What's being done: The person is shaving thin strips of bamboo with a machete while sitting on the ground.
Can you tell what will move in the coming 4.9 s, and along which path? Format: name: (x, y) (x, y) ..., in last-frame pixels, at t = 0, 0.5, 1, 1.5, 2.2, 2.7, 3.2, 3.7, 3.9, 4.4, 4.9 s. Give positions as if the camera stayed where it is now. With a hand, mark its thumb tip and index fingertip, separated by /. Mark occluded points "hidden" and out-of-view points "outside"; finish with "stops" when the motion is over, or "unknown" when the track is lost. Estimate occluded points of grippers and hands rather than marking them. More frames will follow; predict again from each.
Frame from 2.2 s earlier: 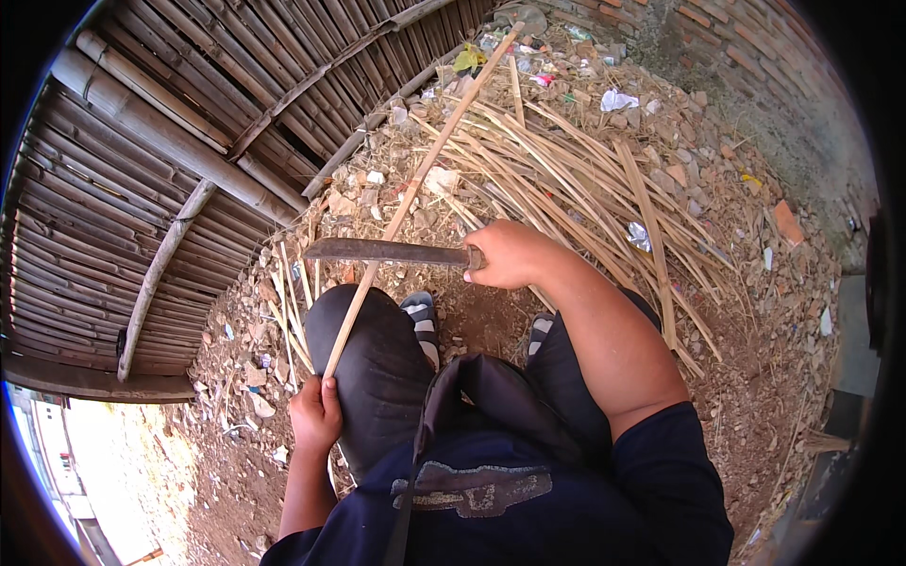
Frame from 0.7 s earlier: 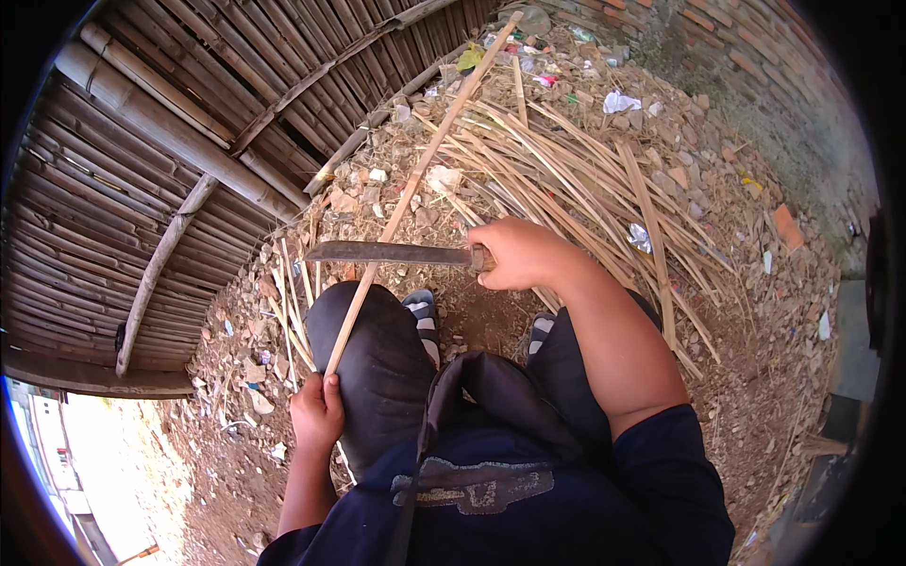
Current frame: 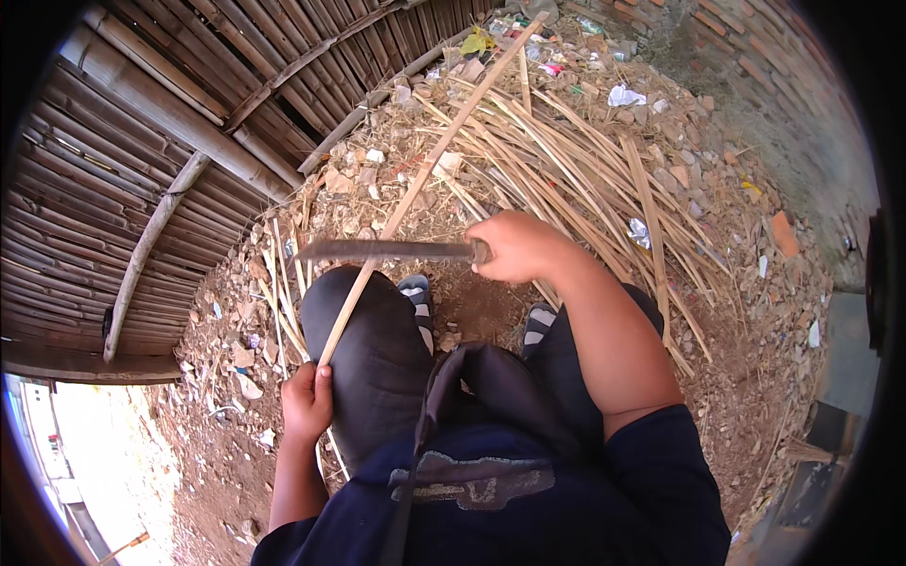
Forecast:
machete: (398, 249) (424, 183) (421, 224) (405, 224) (404, 230) (409, 215) (409, 210) (403, 219) (386, 253) (386, 259) (394, 227)
long bamboo strip: (403, 207) (398, 207) (411, 207) (396, 197) (391, 195) (390, 192) (388, 188) stops
right hand: (486, 260)/(487, 247) (492, 240)/(491, 224) (501, 258)/(503, 236) (483, 262)/(483, 240) (488, 257)/(478, 234) (483, 253)/(482, 235) (486, 249)/(488, 239) (487, 249)/(485, 239) (473, 267)/(471, 253) (477, 267)/(469, 252) (480, 261)/(474, 246)

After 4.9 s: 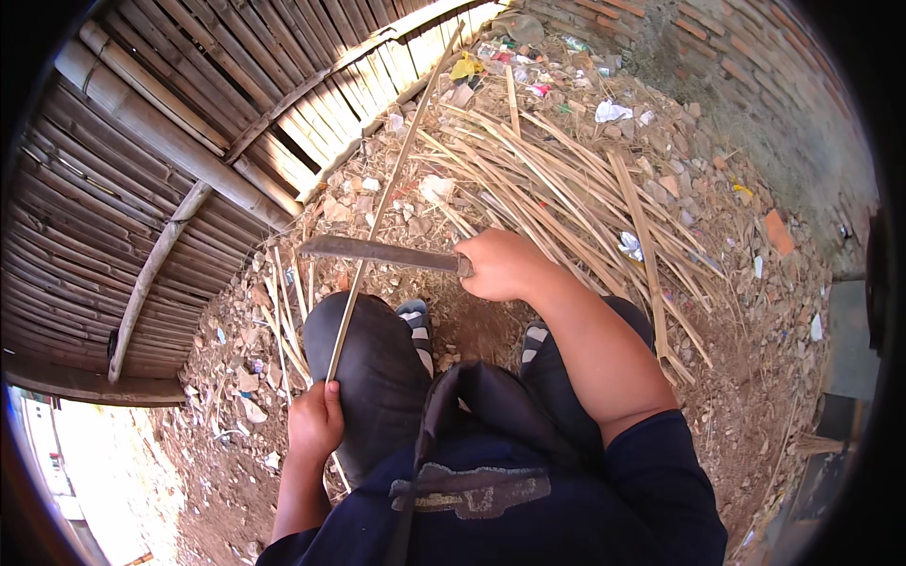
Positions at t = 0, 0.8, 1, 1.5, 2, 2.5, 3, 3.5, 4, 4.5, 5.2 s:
machete: (391, 253) (384, 289) (403, 234) (380, 287) (396, 233) (393, 253) (391, 254) stops
right hand: (473, 283)/(468, 269) (466, 293)/(459, 278) (485, 267)/(479, 254) (464, 294)/(459, 277) (475, 270)/(470, 256) (474, 277)/(468, 261) (471, 278)/(469, 264) (466, 281)/(465, 264) (461, 282)/(461, 259) (457, 285)/(458, 263) (459, 286)/(461, 268)

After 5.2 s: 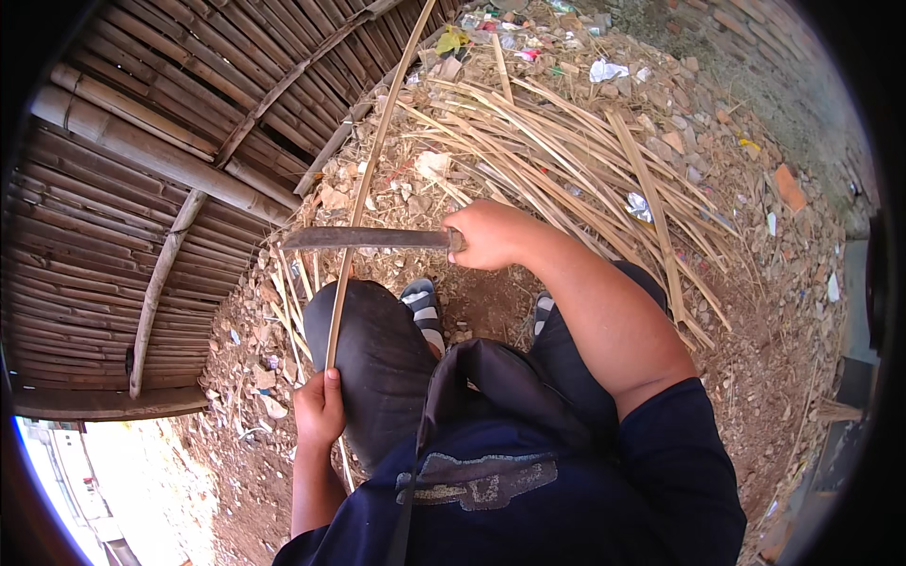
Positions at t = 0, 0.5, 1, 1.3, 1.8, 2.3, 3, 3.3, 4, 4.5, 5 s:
machete: (377, 238) (378, 238) (377, 237) (387, 235) (399, 218) (406, 200) (388, 276) (414, 199) (392, 264) (407, 216) (407, 220)
long bamboo strip: (361, 202) (363, 199) (361, 198) (368, 198) (362, 197) (366, 184) stops
right hand: (455, 261)/(457, 242) (463, 261)/(458, 241) (463, 259)/(458, 241) (470, 253)/(466, 237) (480, 244)/(473, 224) (489, 235)/(482, 216) (477, 269)/(471, 250) (492, 229)/(493, 212) (481, 260)/(477, 242) (490, 241)/(489, 221) (492, 242)/(485, 221)

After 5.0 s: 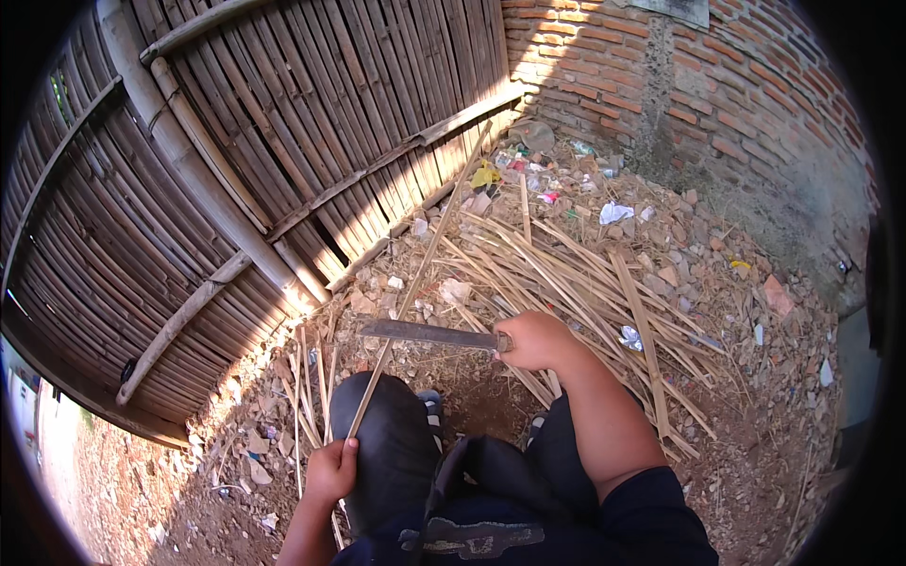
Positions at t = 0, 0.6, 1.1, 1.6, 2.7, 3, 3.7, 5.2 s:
machete: (436, 334) (426, 344) (425, 344) (422, 345) (419, 351) (428, 333) (432, 328) (417, 366)
right hand: (502, 361)/(498, 344) (491, 367)/(488, 347) (489, 370)/(486, 349) (484, 371)/(485, 351) (489, 372)/(483, 353) (500, 361)/(489, 348) (500, 358)/(492, 348) (498, 373)/(490, 361)

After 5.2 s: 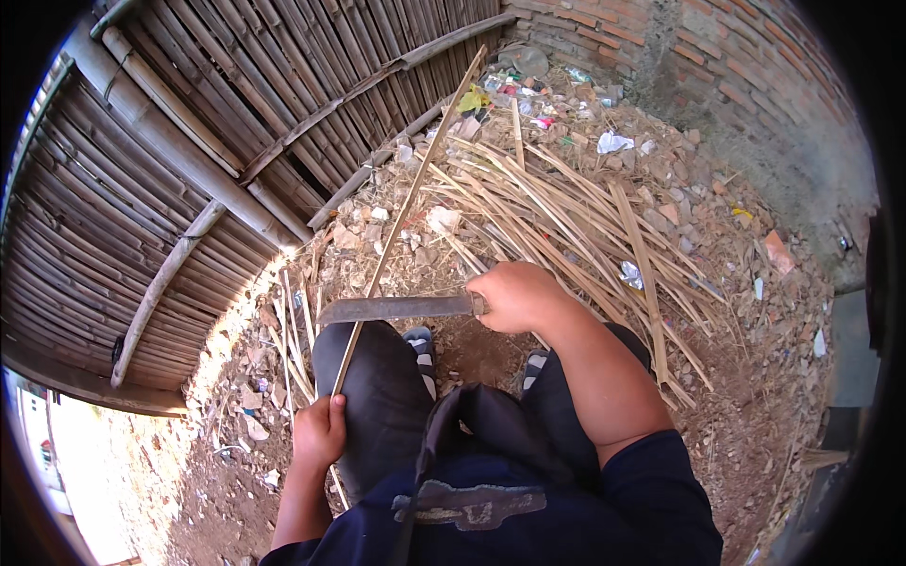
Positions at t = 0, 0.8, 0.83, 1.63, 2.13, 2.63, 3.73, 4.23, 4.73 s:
machete: (403, 307) (421, 275) (415, 285) (410, 293) (411, 279) (418, 251) (399, 297) (439, 236) (415, 274)
long bamboo strip: (391, 239) (392, 236) (391, 236) (392, 239) (389, 239) (388, 255) (412, 246) (415, 255) (376, 245)
right hand: (494, 312)/(484, 299) (504, 300)/(497, 289) (501, 305)/(493, 293) (497, 311)/(488, 299) (495, 299)/(484, 288) (490, 288)/(483, 275) (487, 303)/(477, 296) (509, 275)/(515, 260) (488, 300)/(496, 278)

